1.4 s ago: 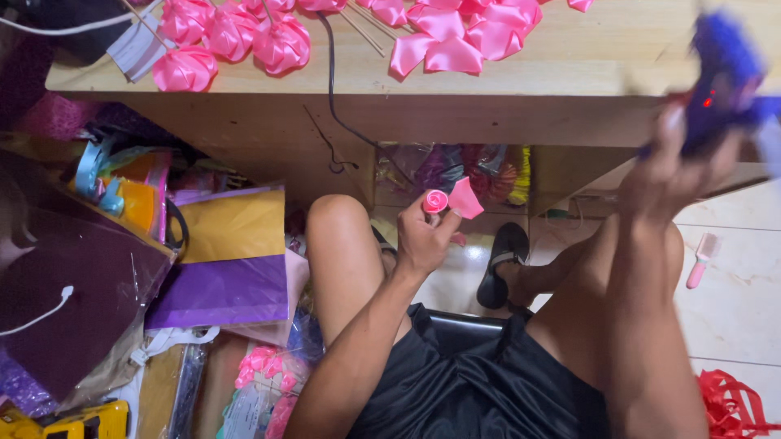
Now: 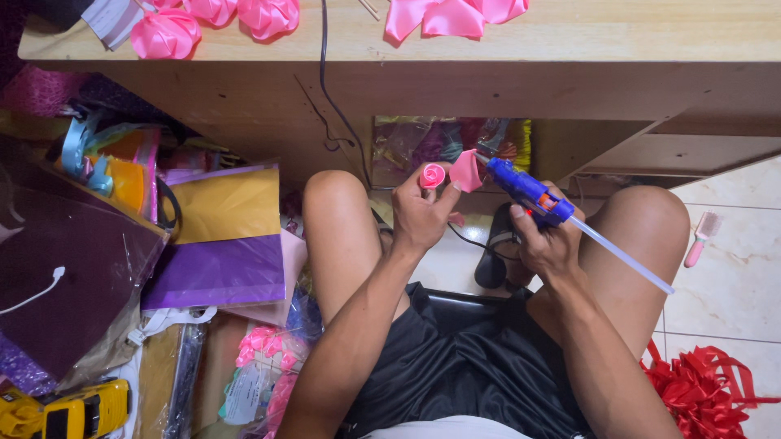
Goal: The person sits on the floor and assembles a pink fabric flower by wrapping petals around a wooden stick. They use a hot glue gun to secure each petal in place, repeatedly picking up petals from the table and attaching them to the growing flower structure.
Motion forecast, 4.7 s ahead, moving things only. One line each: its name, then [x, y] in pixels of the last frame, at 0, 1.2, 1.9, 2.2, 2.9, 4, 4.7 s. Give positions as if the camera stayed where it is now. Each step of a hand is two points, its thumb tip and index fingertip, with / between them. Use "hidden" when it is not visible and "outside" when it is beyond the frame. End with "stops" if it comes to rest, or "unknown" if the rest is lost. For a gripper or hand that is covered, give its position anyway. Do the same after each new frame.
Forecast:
blue hot glue gun: [532, 193] [515, 199] [741, 42] outside [725, 24] stops
pink ribbon rose on a stick: [431, 176] [409, 171] [426, 175] [443, 188] [473, 205] [540, 172] [486, 199]
pink satin petal: [465, 172] [444, 159] [466, 172] [479, 191] [492, 212] [471, 180] [476, 195]
left hand: [462, 188]/[461, 175] [436, 178]/[430, 164] [456, 185]/[452, 174] [469, 200]/[468, 191] [471, 217]/[458, 224] [467, 191]/[467, 186] [472, 200]/[473, 201]
right hand: [513, 203]/[522, 208] [505, 209]/[517, 221] [704, 76]/[739, 29] outside [466, 219]/[463, 189] [516, 191]/[512, 186] [488, 207]/[483, 205]

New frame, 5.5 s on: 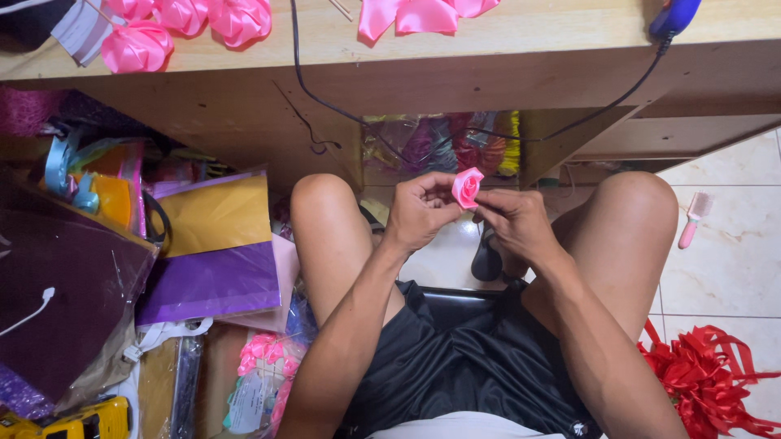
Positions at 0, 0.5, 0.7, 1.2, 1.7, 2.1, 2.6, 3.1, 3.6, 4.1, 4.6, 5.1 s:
pink ribbon rose on a stick: [467, 188] [467, 187] [466, 190] [460, 190] [457, 187] [452, 185] [459, 189] [464, 193] [467, 187] [447, 211] [444, 210] [425, 199]
left hand: [467, 210]/[466, 180] [468, 207]/[459, 179] [474, 209]/[463, 171] [466, 201]/[463, 174] [466, 201]/[451, 166] [457, 198]/[446, 165] [463, 201]/[456, 170] [469, 209]/[464, 166] [471, 216]/[472, 162] [488, 208]/[486, 206] [483, 204]/[469, 221] [465, 193]/[443, 213]
right hand: [472, 204]/[464, 199] [466, 208]/[461, 206] [466, 214]/[460, 215] [463, 211]/[455, 209] [458, 213]/[451, 205] [474, 197]/[467, 188] [474, 195]/[472, 194] [472, 196]/[482, 194] [465, 205]/[461, 201] [449, 223]/[448, 224] [448, 231]/[450, 232] [481, 131]/[480, 120]

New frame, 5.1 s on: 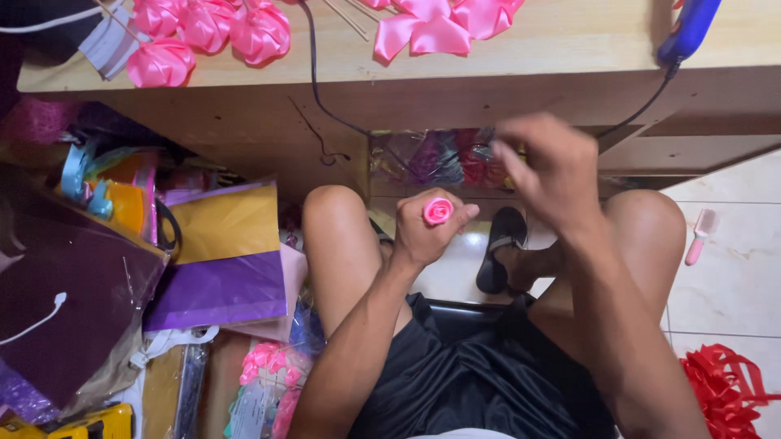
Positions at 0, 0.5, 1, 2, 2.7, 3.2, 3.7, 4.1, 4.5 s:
blue hot glue gun: [688, 29] [688, 29] [688, 29] [753, 22] [540, 187] [538, 204] [542, 204] [539, 204] [531, 208]
pink ribbon rose on a stick: [438, 211] [432, 210] [435, 216] [421, 192] [419, 194] [426, 194] stops
pink satin petal: [439, 38] [438, 61] [497, 155] [453, 181] [454, 177] [463, 185] stops
left hand: [478, 207]/[455, 226] [465, 206]/[445, 220] [474, 211]/[465, 215] [446, 190]/[441, 189] [453, 199]/[448, 193] [463, 208]/[460, 194] stops
right hand: [495, 147]/[494, 136] [449, 72]/[455, 84] [519, 162]/[509, 157] [700, 50]/[739, 8] [524, 200]/[533, 198] [514, 209]/[529, 218] [516, 207]/[534, 222] [510, 209]/[530, 225] [508, 215]/[530, 228]

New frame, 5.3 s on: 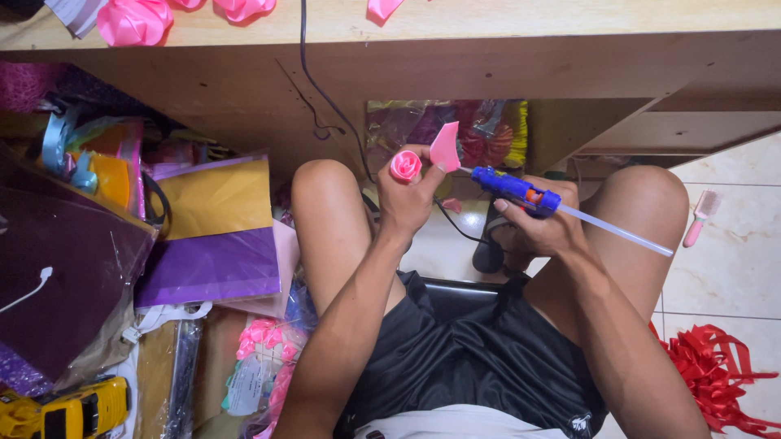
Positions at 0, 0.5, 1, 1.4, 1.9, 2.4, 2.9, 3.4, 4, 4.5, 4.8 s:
blue hot glue gun: [517, 191] [638, 92] outside outside stops
pink ribbon rose on a stick: [405, 166] [411, 167] [413, 176] [436, 186] [470, 190] [461, 164] [601, 112] [491, 180] [480, 179] stops
pink satin petal: [445, 148] [455, 153] [459, 164] [480, 184] [491, 225] [474, 196] [457, 167] [468, 173] [468, 183] [465, 181] hidden
left hand: [441, 169]/[438, 159] [453, 173]/[447, 161] [453, 180]/[446, 175] [462, 198]/[464, 188] [482, 225]/[472, 220] [475, 206]/[467, 206] [448, 173]/[451, 169] [468, 176]/[469, 173] [468, 182]/[466, 180] [470, 203]/[469, 177] [480, 200]/[469, 179]
right hand: [496, 201]/[523, 216] [601, 107]/[660, 98] outside [568, 90]/[589, 67] [461, 205]/[455, 173] [443, 194]/[441, 188] [549, 139]/[547, 141] [481, 187]/[481, 183] [475, 191]/[471, 187] [475, 195]/[472, 192] [470, 197]/[467, 196]

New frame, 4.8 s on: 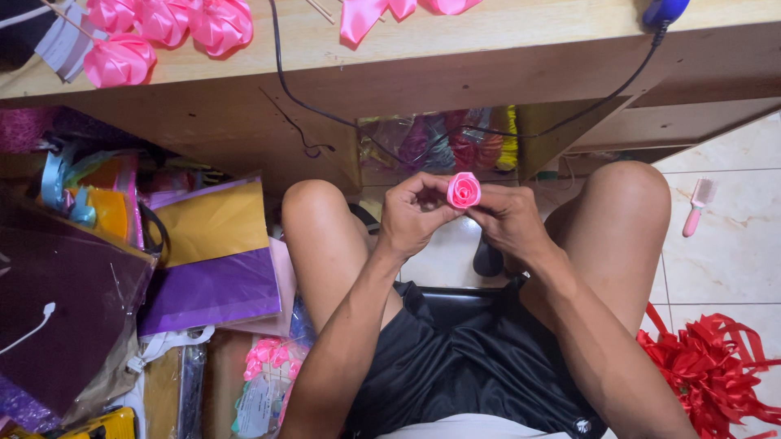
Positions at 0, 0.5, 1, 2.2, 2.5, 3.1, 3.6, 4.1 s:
pink ribbon rose on a stick: [464, 190] [455, 193] [450, 187] [443, 179] [450, 187] [442, 211] [422, 196] [411, 201]
pink satin petal: [451, 6] [451, 6] [451, 6] [451, 6] [451, 6] [451, 6] [451, 6] [465, 34]
left hand: [466, 210]/[455, 189] [463, 204]/[449, 167] [461, 211]/[448, 164] [476, 213]/[457, 162] [469, 195]/[463, 195] [482, 219]/[469, 207] [460, 201]/[439, 205] [455, 206]/[421, 214]
right hand: [458, 207]/[455, 206] [453, 211]/[449, 211] [453, 210]/[451, 210] [447, 212]/[448, 214] [448, 212]/[454, 217] [447, 222]/[451, 225] [494, 76]/[494, 79] [471, 47]/[467, 36]

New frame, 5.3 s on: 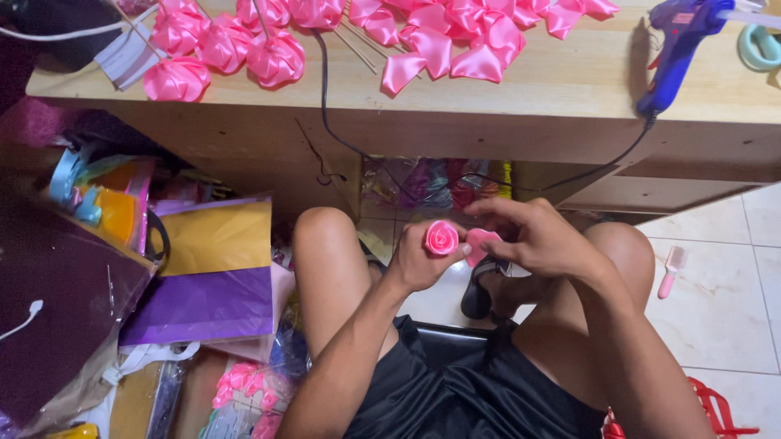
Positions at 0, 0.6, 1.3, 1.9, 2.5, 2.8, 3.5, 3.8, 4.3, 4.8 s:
blue hot glue gun: [677, 49] [677, 49] [692, 31] [710, 83] [524, 213] [520, 217] [519, 220] [517, 221] [507, 228] [504, 231]
pink ribbon rose on a stick: [442, 238] [440, 237] [429, 226] [418, 221] [407, 214] [410, 214] [411, 215] [412, 216] [405, 213] [398, 213]
pink satin petal: [481, 244] [481, 249] [467, 233] [457, 222] [448, 211] [449, 211] [450, 213] [451, 212] [444, 207] [438, 203]
left hand: [468, 251]/[465, 238] [468, 251]/[464, 239] [459, 235]/[454, 232] [447, 229]/[441, 220] [438, 220]/[433, 211] [438, 220]/[433, 211] [441, 222]/[436, 212] [441, 222]/[436, 212] [435, 219]/[431, 208] [431, 216]/[423, 206]
right hand: [485, 246]/[468, 216] [481, 245]/[473, 233] [630, 51]/[677, 34] [668, 100]/[650, 98] [509, 224]/[513, 229] [507, 230]/[512, 232] [505, 230]/[514, 239] [504, 234]/[513, 240] [496, 241]/[508, 245] [494, 244]/[511, 251]

